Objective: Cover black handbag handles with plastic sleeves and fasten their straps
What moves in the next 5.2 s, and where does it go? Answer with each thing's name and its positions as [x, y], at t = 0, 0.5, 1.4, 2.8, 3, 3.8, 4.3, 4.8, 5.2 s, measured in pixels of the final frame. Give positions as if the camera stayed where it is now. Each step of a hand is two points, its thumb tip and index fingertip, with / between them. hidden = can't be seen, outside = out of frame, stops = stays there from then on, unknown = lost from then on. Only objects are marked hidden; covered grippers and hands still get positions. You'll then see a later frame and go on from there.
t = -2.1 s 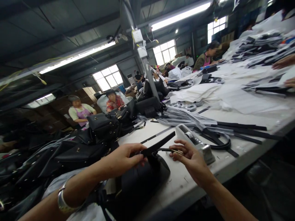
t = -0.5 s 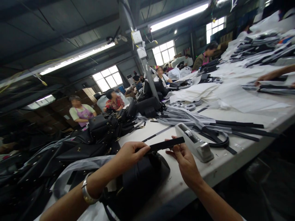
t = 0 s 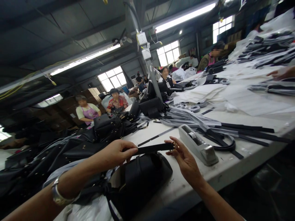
black leather strap: [154, 148] [155, 149] [169, 148] [154, 150] [154, 150] [155, 149] [156, 153] [153, 151] [170, 143]
left hand: [141, 150]/[137, 158] [144, 149]/[140, 158] [146, 153]/[145, 148] [142, 156]/[144, 148] [141, 157]/[143, 149] [139, 157]/[140, 148] [143, 161]/[146, 153] [140, 157]/[144, 150] [141, 146]/[143, 142]
right hand: [174, 149]/[171, 138] [168, 153]/[166, 141] unknown

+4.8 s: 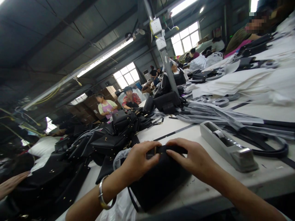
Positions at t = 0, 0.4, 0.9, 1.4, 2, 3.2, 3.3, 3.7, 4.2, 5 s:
black handbag: [160, 179] [160, 179] [160, 178] [159, 178] [160, 179] [160, 179] [160, 179] [160, 179] [156, 181] [164, 185]
black leather strap: [173, 149] [194, 142] [187, 150] [185, 148] [177, 121] [186, 135] [185, 136] [188, 137] [183, 148] [184, 159]
left hand: [159, 155]/[162, 147] [160, 143]/[161, 138] [164, 148]/[165, 142] [163, 148]/[164, 144] [157, 135]/[162, 140] [161, 141]/[162, 136] [161, 141]/[162, 137] [163, 145]/[163, 139] [162, 151]/[162, 142] [159, 153]/[162, 143]
right hand: [171, 151]/[167, 148] [165, 147]/[159, 141] [162, 147]/[160, 147] [161, 148]/[159, 149] [156, 142]/[157, 149] [159, 141]/[157, 135] [159, 142]/[156, 139] [160, 142]/[158, 142] [159, 149]/[163, 148] [158, 156]/[163, 151]

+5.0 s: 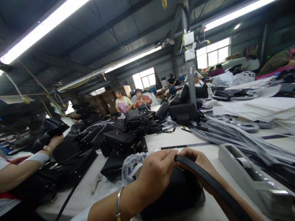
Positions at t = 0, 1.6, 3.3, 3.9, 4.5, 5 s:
black handbag: [177, 195] [179, 190] [175, 161] [152, 194] [134, 197] [142, 199]
black leather strap: [205, 175] [186, 139] hidden [122, 172] [126, 142] [141, 155]
left hand: [177, 161]/[181, 152] [174, 158]/[178, 152] [138, 136]/[144, 131] [142, 164]/[146, 159] [140, 168]/[141, 157] [134, 172]/[137, 162]
right hand: [175, 163]/[179, 160] [175, 157]/[173, 155] [167, 100]/[171, 115] [129, 145]/[141, 150] [105, 132]/[109, 129] [129, 154]/[143, 156]

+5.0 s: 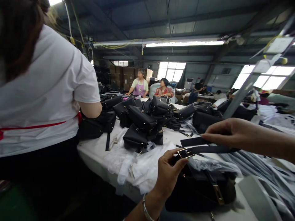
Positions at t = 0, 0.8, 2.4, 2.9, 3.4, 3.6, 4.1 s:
black handbag: [203, 189] [202, 198] hidden hidden [197, 200] [203, 196] [201, 194]
black leather strap: [207, 149] [194, 162] hidden hidden [184, 166] [189, 168] [191, 167]
left hand: [189, 159]/[185, 150] [194, 169]/[184, 153] unknown
right hand: [200, 143]/[209, 151] [193, 171]/[179, 151] unknown

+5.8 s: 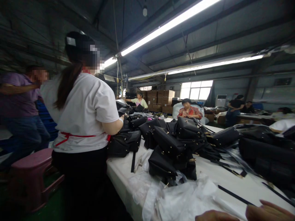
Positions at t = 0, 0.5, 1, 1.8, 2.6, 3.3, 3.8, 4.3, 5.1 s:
black leather strap: hidden hidden outside outside outside outside outside [263, 211] outside

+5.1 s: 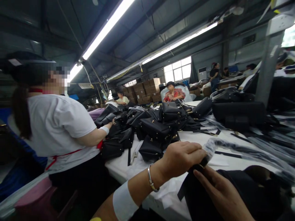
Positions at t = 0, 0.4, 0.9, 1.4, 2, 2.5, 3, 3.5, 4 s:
black handbag: [230, 196] [237, 198] [233, 198] [232, 199] [275, 208] [275, 209] [269, 199] [269, 198] [265, 198]
black leather strap: [187, 183] [188, 187] [185, 184] [196, 182] outside outside [278, 219] [269, 211] [262, 206]
clear plastic sleeve: [226, 146] [237, 145] [228, 148] [214, 135] [239, 137] [291, 161] stops
left hand: [204, 158]/[207, 155] [198, 167]/[199, 165] [202, 168]/[199, 156] [202, 154]/[190, 134] [244, 166]/[243, 150] outside/[272, 200] outside/[259, 213] [278, 220]/[254, 209] [270, 215]/[250, 206]
right hand: [194, 171]/[189, 163] [192, 176]/[190, 162] [204, 188]/[200, 170] [241, 177]/[230, 174] [281, 187]/[261, 173] outside/[287, 206] outside outside [273, 218]/outside

